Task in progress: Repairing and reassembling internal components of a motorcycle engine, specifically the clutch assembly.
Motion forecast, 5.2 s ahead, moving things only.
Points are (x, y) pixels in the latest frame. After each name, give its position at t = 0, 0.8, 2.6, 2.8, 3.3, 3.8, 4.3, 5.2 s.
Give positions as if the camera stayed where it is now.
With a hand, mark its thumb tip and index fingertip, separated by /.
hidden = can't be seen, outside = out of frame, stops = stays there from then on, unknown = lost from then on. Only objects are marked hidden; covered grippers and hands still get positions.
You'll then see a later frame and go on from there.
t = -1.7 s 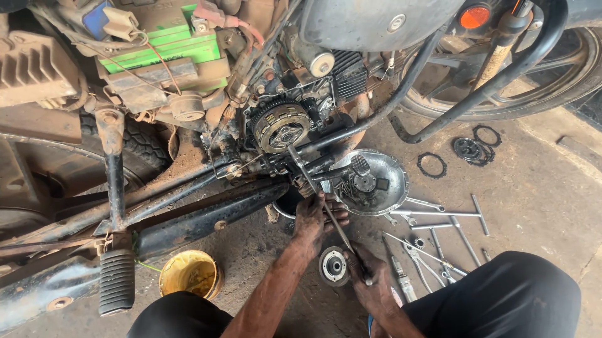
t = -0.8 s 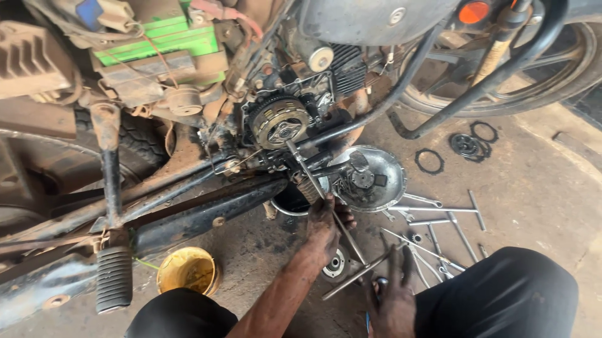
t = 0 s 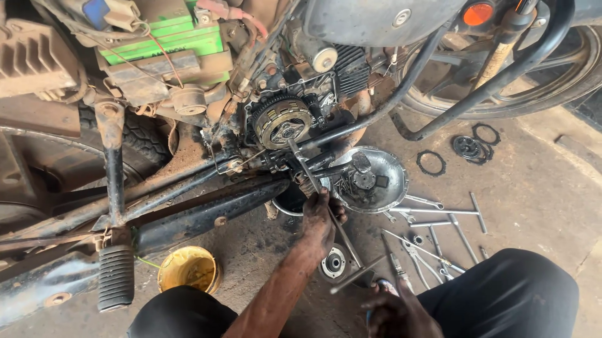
long T-handle socket wrench: (328, 208) (326, 205) (304, 220) (297, 209) (296, 204) (284, 207) (315, 201) (322, 199)
left hand: (324, 189)/(332, 196) (327, 193)/(335, 198) (306, 206)/(311, 220) (299, 201)/(307, 213) (299, 196)/(306, 205) (287, 200)/(295, 212) (313, 182)/(320, 189) (320, 185)/(320, 187)
right hand: (396, 284)/(374, 299) (357, 284)/(348, 248) (405, 248)/(404, 245) (403, 234)/(406, 237) (390, 144)/(385, 133) (298, 94)/(304, 88) (381, 264)/(364, 230) (327, 246)/(337, 223)

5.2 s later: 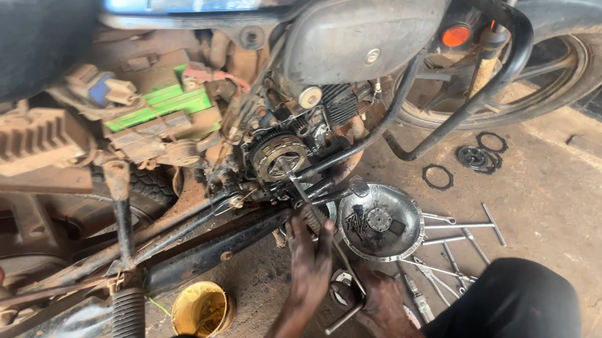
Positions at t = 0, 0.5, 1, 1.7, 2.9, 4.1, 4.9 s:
long T-handle socket wrench: (329, 237) (314, 219) (319, 227) (319, 234) (313, 237) (325, 233) (319, 220)
left hand: (324, 225)/(326, 226) (351, 272)/(355, 294) (407, 283)/(401, 288) (312, 215)/(317, 216) (386, 303)/(380, 294) (447, 281)/(426, 291) (327, 218)/(327, 208)

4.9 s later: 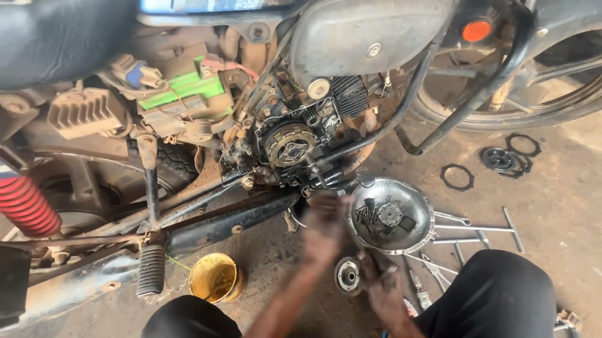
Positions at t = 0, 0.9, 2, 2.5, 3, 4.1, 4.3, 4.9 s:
long T-handle socket wrench: (334, 208) (317, 220) outside outside hidden hidden hidden hidden
small dark square filter screen: (407, 223) (407, 223) (407, 223) (407, 223) (407, 223) hidden hidden (353, 159)
left hand: (341, 206)/(342, 197) (397, 255)/(399, 251) (314, 111)/(316, 93) (314, 107)/(317, 101) (318, 106)/(325, 93) unknown
right hand: (363, 258)/(356, 258) (338, 306)/(338, 295) (552, 268)/(535, 270) unknown

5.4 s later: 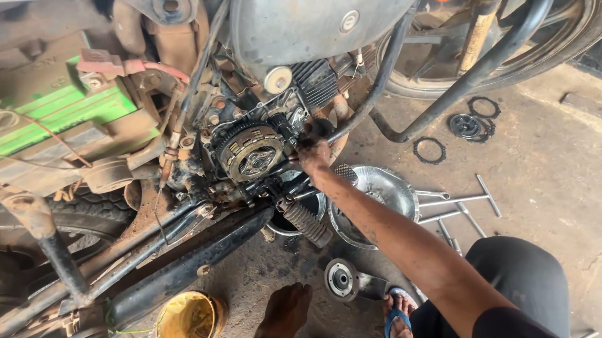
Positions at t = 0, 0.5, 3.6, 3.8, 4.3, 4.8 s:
dark curved metal guard plate: (373, 285) (373, 285) (372, 266) (388, 252) (335, 279) (319, 290)
left hand: (303, 302)/(304, 297) (306, 308)/(307, 301) outside (350, 277)/(341, 268) (313, 274)/(323, 276) (299, 283)/(307, 281)
right hand: (299, 147)/(296, 142) (301, 147)/(293, 140) (391, 260)/(395, 257) (405, 242)/(409, 241) (352, 206)/(348, 202) (348, 208)/(345, 201)

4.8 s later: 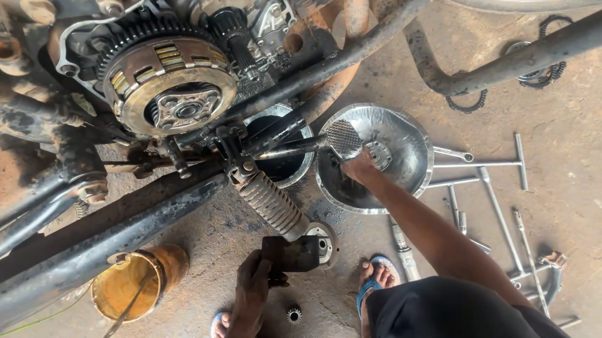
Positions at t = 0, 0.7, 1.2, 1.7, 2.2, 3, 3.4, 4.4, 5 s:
dark curved metal guard plate: (292, 253) (292, 254) (299, 257) (292, 276) (283, 165) (259, 128) (253, 127) hidden hidden
small steel bolt: hidden hidden (400, 187) (435, 193) hidden hidden hidden (257, 92) (255, 94)
left hand: (267, 259)/(277, 257) (266, 259)/(276, 257) (272, 259)/(282, 257) (254, 287)/(267, 274) (247, 202)/(260, 188) (215, 155)/(215, 142) (190, 134)/(211, 121) (181, 143)/(201, 129) (180, 146)/(197, 127)
right hand: (343, 161)/(342, 151) (350, 168)/(339, 158) (404, 181)/(400, 171) (449, 200)/(427, 198) (333, 164)/(354, 151) (280, 86)/(289, 90) (265, 100)/(265, 103) (267, 108)/(257, 91) (267, 108)/(263, 76)

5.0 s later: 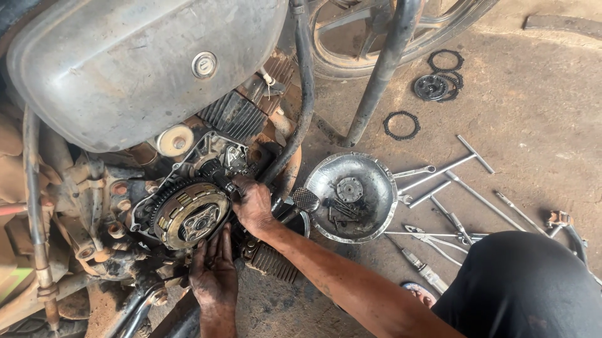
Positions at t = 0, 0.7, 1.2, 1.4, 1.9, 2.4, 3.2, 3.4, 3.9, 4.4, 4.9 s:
left hand: (199, 241)/(207, 227) (198, 242)/(205, 227) (199, 240)/(209, 226) (199, 239)/(210, 227) (195, 241)/(203, 224) (196, 241)/(203, 225) (188, 244)/(197, 232) (192, 240)/(200, 232) (222, 214)/(208, 210) (229, 206)/(207, 199) (230, 196)/(213, 191)
right hand: (244, 196)/(233, 180) (239, 187)/(235, 186) (238, 186)/(235, 190) (239, 192)/(234, 185) (235, 190)/(231, 181) (237, 186)/(230, 179) (253, 172)/(239, 180) (267, 171)/(254, 171) (242, 182)/(239, 177) (233, 171)/(236, 171) (227, 176)/(228, 174)

